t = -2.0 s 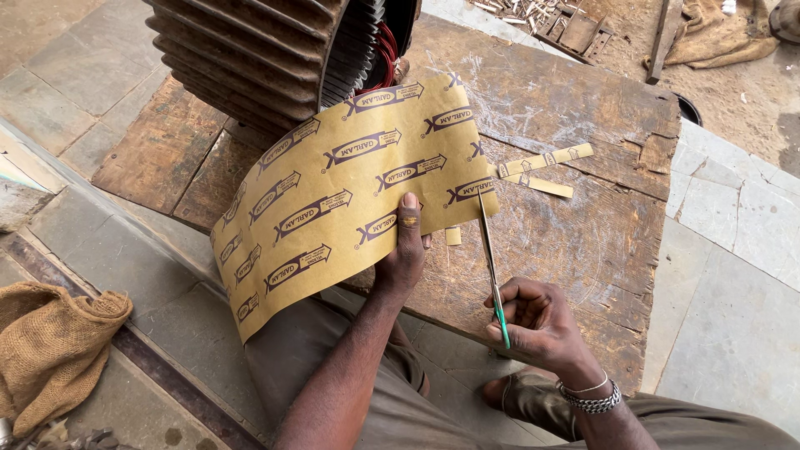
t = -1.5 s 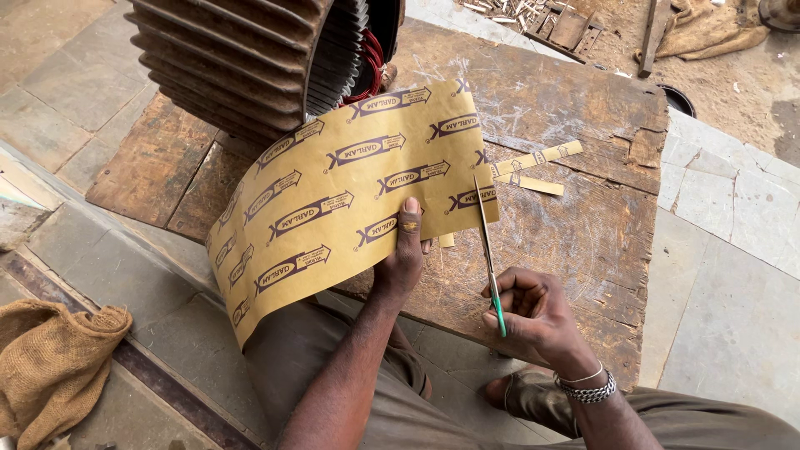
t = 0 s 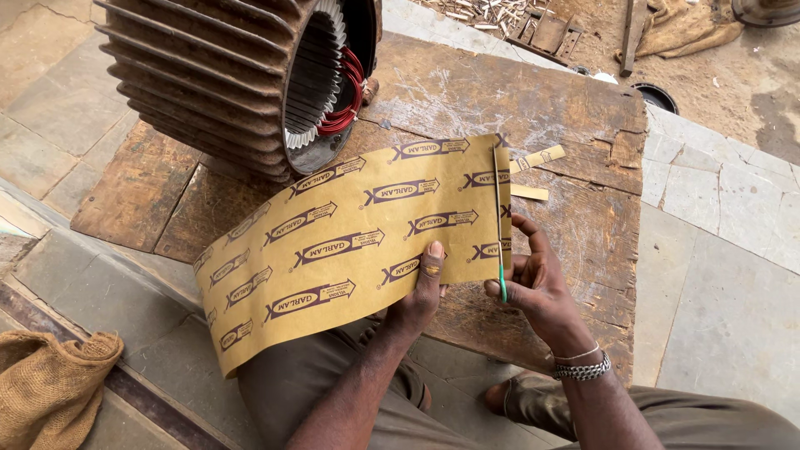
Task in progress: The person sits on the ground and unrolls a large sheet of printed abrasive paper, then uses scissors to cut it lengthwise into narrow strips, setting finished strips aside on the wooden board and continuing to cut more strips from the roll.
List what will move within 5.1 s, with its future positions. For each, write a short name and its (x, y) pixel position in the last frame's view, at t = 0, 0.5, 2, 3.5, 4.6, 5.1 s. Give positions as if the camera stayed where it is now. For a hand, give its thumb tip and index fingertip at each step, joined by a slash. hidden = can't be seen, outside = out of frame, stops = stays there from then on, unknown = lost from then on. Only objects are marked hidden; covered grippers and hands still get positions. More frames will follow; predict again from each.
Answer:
yellow printed paper sheet: (350, 238) (352, 246) (246, 262) stops
green-handled scissors: (499, 231) (502, 222) (294, 260) (302, 252) stops
narrow yellow paper strip: hidden (510, 182) (390, 320) (448, 184) stops
left hand: (439, 250)/(445, 255) (441, 257)/(448, 263) (348, 324)/(350, 305) (436, 195)/(439, 183) (437, 194)/(444, 188) (438, 193)/(439, 194)
right hand: (490, 287)/(510, 218) (495, 280)/(512, 210) (332, 254)/(341, 256) (466, 196)/(463, 183) (460, 203)/(461, 191) (457, 204)/(461, 191)

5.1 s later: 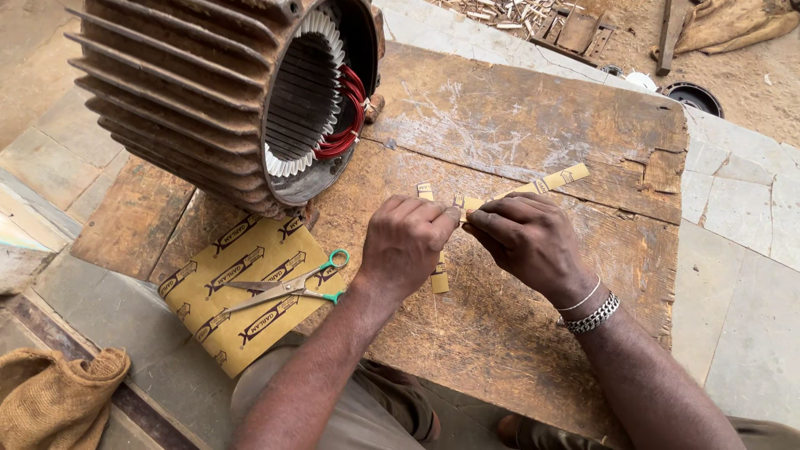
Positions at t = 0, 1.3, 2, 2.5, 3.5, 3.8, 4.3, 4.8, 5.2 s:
rusty finned motor housing: (225, 98) (225, 98) (225, 98) (225, 98) (220, 59) (221, 57) (225, 54) (225, 64) (224, 66)
narrow yellow paper strip: (462, 210) (461, 211) (468, 206) (475, 194) (364, 97) (364, 90) hidden hidden hidden
left hand: (446, 219)/(447, 219) (448, 222)/(454, 215) (448, 212)/(453, 208) (422, 187)/(419, 187) (266, 143)/(225, 81) (274, 153)/(235, 93) (278, 147)/(237, 92) (274, 149)/(227, 94) (274, 150)/(227, 96)
right hand: (467, 231)/(472, 218) (471, 227)/(474, 218) (476, 226)/(476, 218) (526, 184)/(527, 177) (369, 104)/(372, 103) (370, 104)/(377, 106) (358, 102)/(365, 103) (360, 95)/(359, 94) (355, 100)/(358, 102)

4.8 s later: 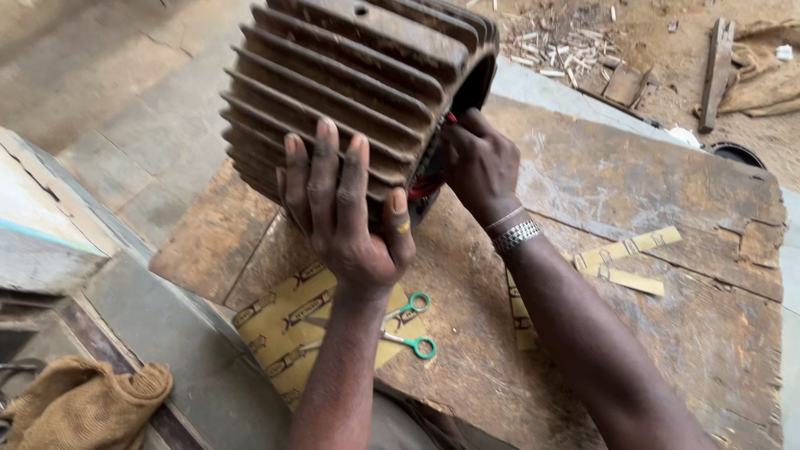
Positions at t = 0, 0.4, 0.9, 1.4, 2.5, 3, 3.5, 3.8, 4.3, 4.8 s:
rusty finned motor housing: (356, 106) (355, 108) (356, 108) (355, 107) (358, 115) (358, 118) (357, 118) (354, 125) (359, 132) (361, 148)
left hand: (398, 193)/(356, 136) (397, 195)/(355, 137) (400, 193)/(361, 137) (401, 191)/(363, 137) (373, 195)/(334, 140) (372, 194)/(329, 139) (383, 192)/(340, 135) (377, 193)/(337, 137) (383, 185)/(342, 130) (336, 226)/(323, 200)
right hand: (445, 137)/(444, 136) (440, 141)/(441, 143) (445, 143)/(452, 142) (446, 145)/(452, 143) (442, 149)/(443, 152) (435, 146)/(436, 148) (436, 139)/(440, 142) (472, 156)/(460, 127) (474, 177)/(455, 130) (414, 330)/(400, 301)

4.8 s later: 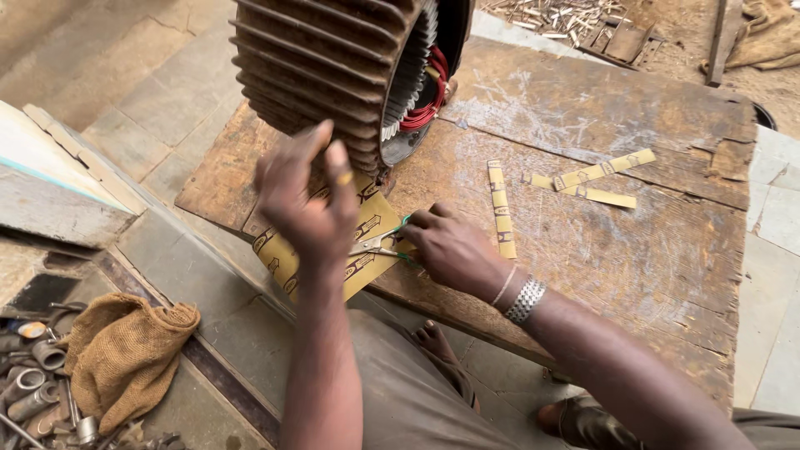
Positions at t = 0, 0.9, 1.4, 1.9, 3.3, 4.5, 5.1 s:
yellow printed paper sheet: (350, 244) (369, 235) (395, 244) stops
green-handled scissors: (372, 245) (599, 250) (580, 316) (572, 301) (575, 299) (566, 266) (558, 243)
left hand: (334, 146)/(322, 122) (397, 271)/(427, 218) (465, 271)/(503, 225) (486, 270)/(495, 219) (488, 275)/(506, 223) (491, 275)/(523, 227) (494, 277)/(524, 230)
right hand: (411, 255)/(398, 230) (577, 307)/(583, 299) (578, 380)/(577, 366) (593, 367)/(583, 347) (603, 375)/(598, 356) (585, 322)/(582, 315) (578, 289)/(583, 261)

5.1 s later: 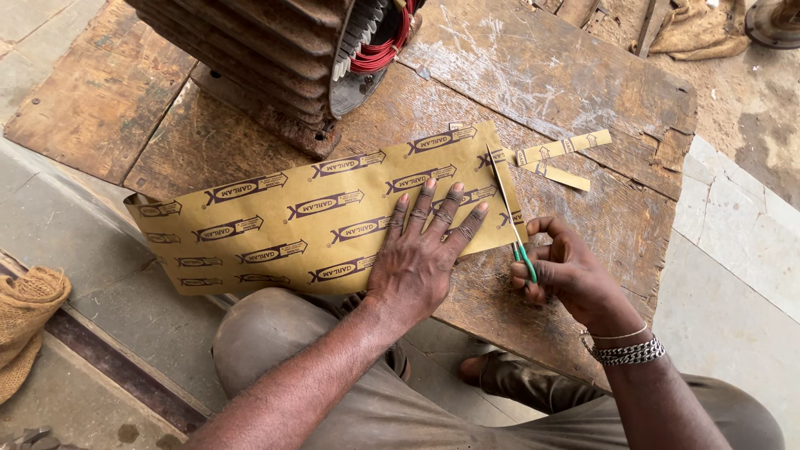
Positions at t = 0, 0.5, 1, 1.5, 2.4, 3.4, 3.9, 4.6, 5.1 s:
green-handled scissors: (512, 222) (512, 204) (510, 203) (516, 204) (510, 180) (536, 214) (518, 275) stops
left hand: (442, 252)/(478, 205) (442, 250)/(484, 205) (442, 248)/(485, 204) (442, 250)/(482, 202) (443, 251)/(487, 206) (417, 261)/(430, 193) (416, 255)/(453, 201) stops
right hand: (522, 267)/(527, 238) (527, 244)/(527, 207) (523, 245)/(520, 204) (541, 250)/(523, 205) (525, 220)/(517, 182) (522, 256)/(517, 243) (531, 339)/(521, 316) stops

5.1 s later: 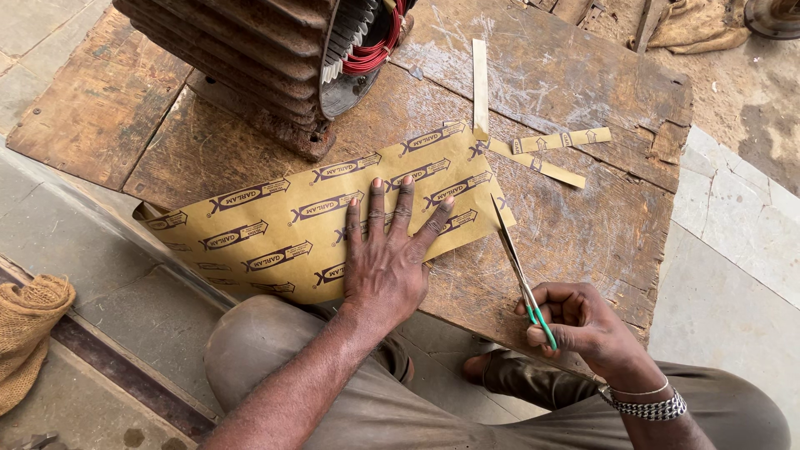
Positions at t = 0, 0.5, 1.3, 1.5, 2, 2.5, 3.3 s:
green-handled scissors: (518, 271) (514, 252) (508, 239) (501, 218) (498, 204) (494, 196) (511, 185)
narrow yellow paper strip: hidden hidden hidden hidden (497, 178) (496, 174) (513, 32)
left hand: (415, 252)/(449, 199) (415, 255)/(455, 204) (423, 257)/(459, 209) (415, 256)/(459, 211) (420, 255)/(464, 209) (422, 253)/(465, 209) (414, 253)/(452, 211)
right hand: (531, 335)/(522, 316) (529, 308)/(518, 293) (518, 282)/(511, 271) (513, 257)/(506, 254) (510, 245)/(515, 204) (507, 238)/(508, 202) (511, 223)/(500, 208)

